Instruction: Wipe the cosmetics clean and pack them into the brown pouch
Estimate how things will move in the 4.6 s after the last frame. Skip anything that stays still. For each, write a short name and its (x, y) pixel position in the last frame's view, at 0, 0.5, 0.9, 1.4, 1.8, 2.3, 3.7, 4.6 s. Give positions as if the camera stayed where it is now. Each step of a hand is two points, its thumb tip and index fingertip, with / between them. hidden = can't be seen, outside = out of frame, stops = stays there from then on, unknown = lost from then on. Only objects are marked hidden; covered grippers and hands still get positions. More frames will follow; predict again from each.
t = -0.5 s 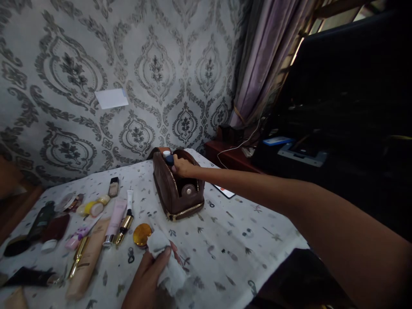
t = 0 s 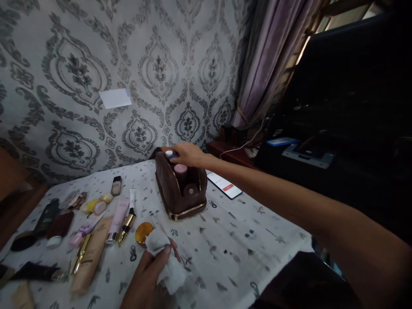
white wipe: (152, 246) (139, 235) (124, 241) (150, 236) (138, 243) (146, 234) (143, 241) hidden
red jar with gold lid: (144, 233) (144, 233) (144, 234) (143, 236) (143, 237) (151, 224) (152, 229) (157, 226)
right hand: (172, 161)/(174, 156) (157, 252)/(149, 226) (146, 250)/(145, 222) (148, 245)/(142, 234) (140, 252)/(141, 226) (149, 232)/(148, 215) (160, 209)/(150, 241) (158, 244)/(159, 214)

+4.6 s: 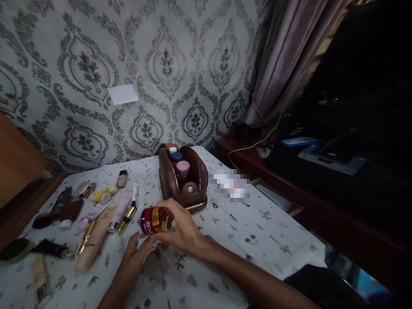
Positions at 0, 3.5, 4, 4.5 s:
red jar with gold lid: (154, 220) (187, 187) stops
right hand: (150, 237)/(154, 209) (189, 196)/(188, 195) unknown

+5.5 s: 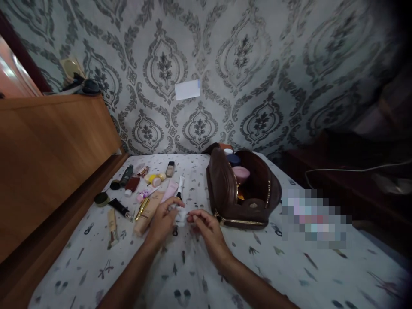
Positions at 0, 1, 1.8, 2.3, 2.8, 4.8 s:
white wipe: (180, 216) hidden (199, 249) (192, 227) (206, 224) (187, 218)
square foundation bottle with black cap: (171, 169) (175, 163) (185, 192) (195, 221) (204, 212) (200, 234)
left hand: (178, 208)/(183, 205) (176, 169)/(169, 170) (209, 225)/(210, 231) (187, 205)/(193, 207) (207, 228)/(200, 205) (201, 224)/(198, 214)
right hand: (191, 214)/(188, 215) (200, 213)/(193, 213) (191, 239)/(187, 236) (195, 229)/(190, 205) (216, 209)/(205, 202) unknown

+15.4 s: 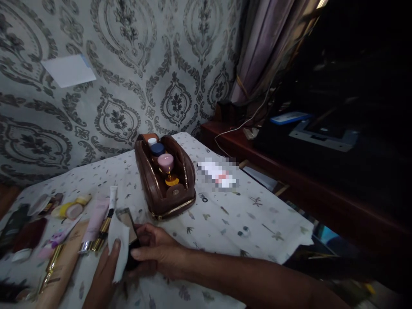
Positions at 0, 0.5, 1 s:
white wipe: (118, 243) (123, 247) (130, 252)
square foundation bottle with black cap: (128, 236) (135, 217) (138, 230)
right hand: (132, 260)/(134, 235) (134, 244)/(135, 215) (133, 252)/(131, 223)

